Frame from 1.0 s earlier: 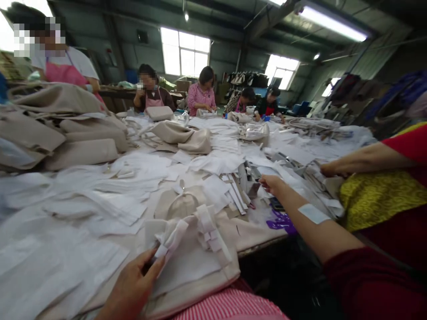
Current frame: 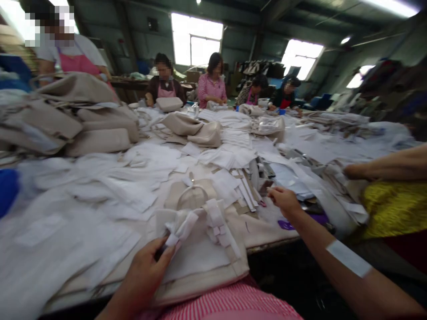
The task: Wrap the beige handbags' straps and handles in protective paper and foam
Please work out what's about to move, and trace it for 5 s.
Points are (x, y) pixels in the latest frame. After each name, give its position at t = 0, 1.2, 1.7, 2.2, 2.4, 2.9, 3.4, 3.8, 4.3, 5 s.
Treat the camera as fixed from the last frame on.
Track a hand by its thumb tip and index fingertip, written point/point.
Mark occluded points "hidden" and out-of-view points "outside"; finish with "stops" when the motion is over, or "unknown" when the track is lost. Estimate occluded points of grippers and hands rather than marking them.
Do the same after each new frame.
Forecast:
beige handbag with wrapped straps: (195, 244) (183, 241) (183, 243) (184, 244) (183, 246) (181, 247) (193, 241) (197, 241) (196, 243) (112, 231)
left hand: (174, 243)/(176, 237) (168, 250)/(165, 249) (168, 251)/(166, 249) (168, 250)/(175, 254) (168, 250)/(175, 255) (166, 250)/(174, 258) (174, 244)/(170, 251) (170, 242)/(165, 245) (174, 241)/(175, 237) (147, 200)/(127, 186)

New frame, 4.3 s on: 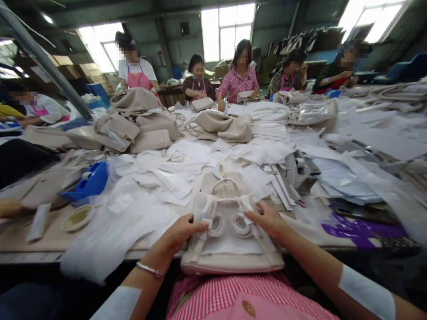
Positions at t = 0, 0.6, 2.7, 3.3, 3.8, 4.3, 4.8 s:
beige handbag with wrapped straps: (228, 231) (168, 206) hidden hidden hidden hidden hidden
beige handbag with gold-clasp flap: hidden hidden (224, 208) (231, 211) (231, 210) (233, 208) (235, 210)
left hand: (210, 225)/(209, 222) (190, 186)/(176, 174) unknown
right hand: (246, 211)/(254, 206) (217, 193)/(214, 196) unknown

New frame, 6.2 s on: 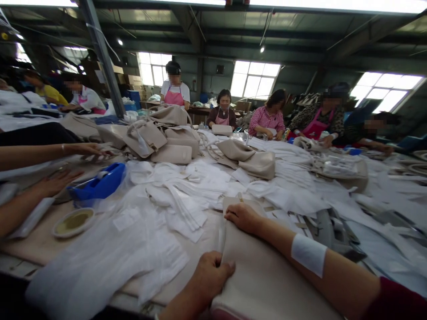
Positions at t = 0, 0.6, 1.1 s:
beige handbag with gold-clasp flap: (267, 267) (247, 256) (253, 243)
left hand: (234, 265)/(233, 274) (228, 270)/(225, 281) (261, 223)/(261, 225)
right hand: (226, 216)/(226, 219) (244, 292)/(228, 254) unknown

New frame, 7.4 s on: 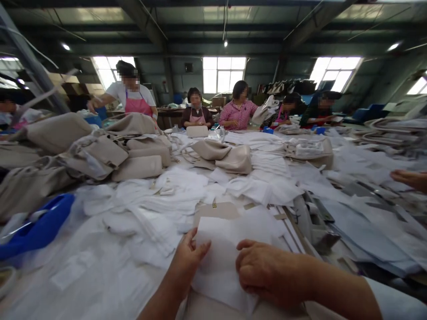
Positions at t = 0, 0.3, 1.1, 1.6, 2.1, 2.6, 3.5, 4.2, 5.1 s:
beige handbag with gold-clasp flap: (237, 280) (237, 280) (237, 280) (237, 280) (237, 280) (237, 280) (229, 262) (232, 271) (235, 271)
white foam sheet: (230, 256) (233, 269) (231, 265) (235, 263) (240, 261) (232, 261) (234, 261) (242, 263) (245, 260)
left hand: (206, 236)/(201, 224) (205, 251)/(193, 230) (255, 297)/(252, 244) (254, 290)/(245, 244) unknown
right hand: (249, 292)/(251, 299) (259, 283)/(250, 273) (235, 301)/(212, 258) (255, 252)/(242, 231) (290, 310)/(275, 298) (240, 281)/(233, 236) (215, 211)/(219, 201) (225, 208)/(226, 211) (221, 213)/(222, 214)

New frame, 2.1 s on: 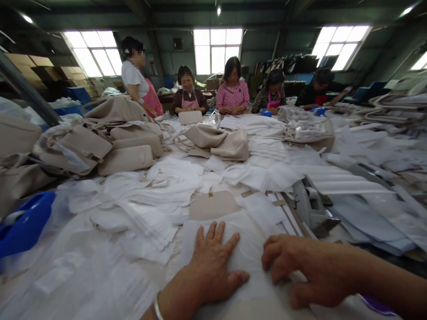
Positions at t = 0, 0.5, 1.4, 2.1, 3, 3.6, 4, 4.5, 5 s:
beige handbag with gold-clasp flap: (230, 271) (230, 271) (225, 259) (228, 275) (230, 275) (225, 300) (225, 306) (226, 310) outside
white foam sheet: (237, 256) (228, 254) (230, 255) (239, 256) (242, 252) (242, 271) (232, 277) (231, 281) (233, 283)
right hand: (291, 309)/(274, 294) (237, 274)/(229, 227) (210, 202)/(215, 191) (220, 199)/(221, 201) (215, 205)/(217, 205) (231, 241)/(222, 241) (237, 241)/(229, 241) (242, 252)/(230, 254) (233, 263)/(234, 266)

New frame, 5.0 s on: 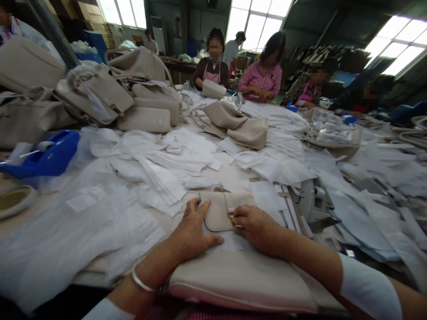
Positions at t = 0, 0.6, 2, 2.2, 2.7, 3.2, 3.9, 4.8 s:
beige handbag with gold-clasp flap: (237, 258) (237, 260) (238, 264) (237, 262) (239, 268) (241, 265) (237, 263) (238, 267)
white foam sheet: (232, 240) (241, 240) (237, 240) (239, 235) (244, 237) (249, 238) (247, 237) (255, 237)
left hand: (221, 239)/(209, 201) (223, 244)/(208, 202) (224, 244)/(207, 202) (223, 243)/(208, 202) (243, 234)/(238, 225) (242, 220)/(237, 227) (243, 221)/(240, 225) (246, 231)/(249, 233)
right hand: (235, 226)/(234, 229) (239, 214)/(247, 222) (230, 229)/(237, 238) (241, 213)/(248, 223) (244, 230)/(243, 231) (266, 247)/(257, 231) (270, 247)/(258, 227) (274, 238)/(266, 221)

